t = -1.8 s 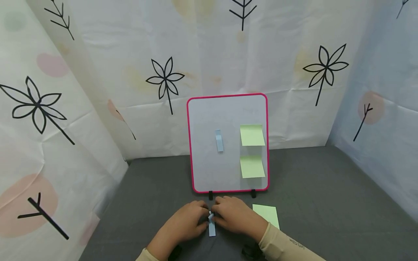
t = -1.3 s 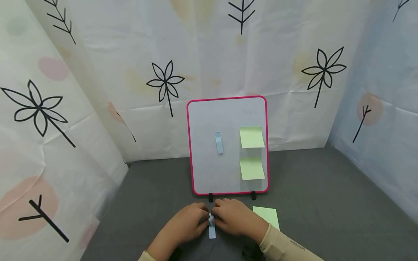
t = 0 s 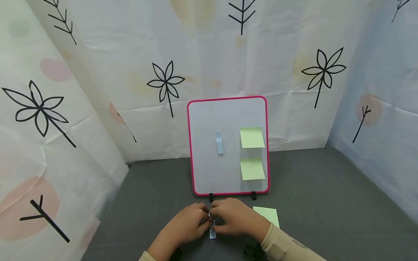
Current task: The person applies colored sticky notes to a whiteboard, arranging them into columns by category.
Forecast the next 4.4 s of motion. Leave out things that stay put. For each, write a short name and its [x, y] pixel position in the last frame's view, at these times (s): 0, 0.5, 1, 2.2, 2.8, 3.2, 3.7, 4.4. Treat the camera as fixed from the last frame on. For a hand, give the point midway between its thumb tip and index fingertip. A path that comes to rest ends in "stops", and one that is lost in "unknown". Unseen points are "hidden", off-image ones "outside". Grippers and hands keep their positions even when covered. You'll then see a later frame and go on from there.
narrow light blue sticky note: [212, 227] [212, 227] [212, 225] [214, 222] [215, 220] [215, 220] [215, 221] [216, 217]
left hand: [211, 228] [211, 228] [210, 227] [214, 231] [214, 236] [213, 240] stops
right hand: [211, 227] [213, 224] [214, 222] [217, 220] [217, 220] [217, 220] stops

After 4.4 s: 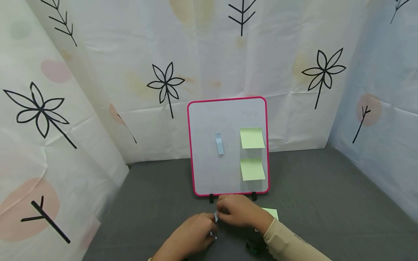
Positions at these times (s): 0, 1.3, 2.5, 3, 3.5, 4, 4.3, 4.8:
narrow light blue sticky note: [216, 217] [218, 210] [218, 207] [219, 206] [221, 198] [221, 196] [222, 190] [223, 183]
right hand: [219, 217] [220, 210] [222, 206] [223, 204] [225, 201] [226, 199] [228, 194] [230, 188]

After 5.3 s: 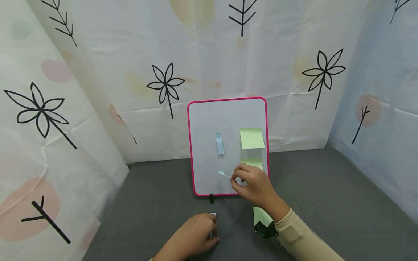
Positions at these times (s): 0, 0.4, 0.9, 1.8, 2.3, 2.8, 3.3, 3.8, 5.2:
narrow light blue sticky note: [226, 175] [230, 170] [230, 170] [228, 166] [226, 168] [226, 170] stops
left hand: [214, 245] [214, 244] [214, 245] [214, 246] [215, 245] [220, 230] [220, 178] [220, 171] [220, 171]
right hand: [233, 182] [236, 177] [235, 176] [232, 171] [231, 173] [231, 176] [229, 177] [228, 178] [230, 172]

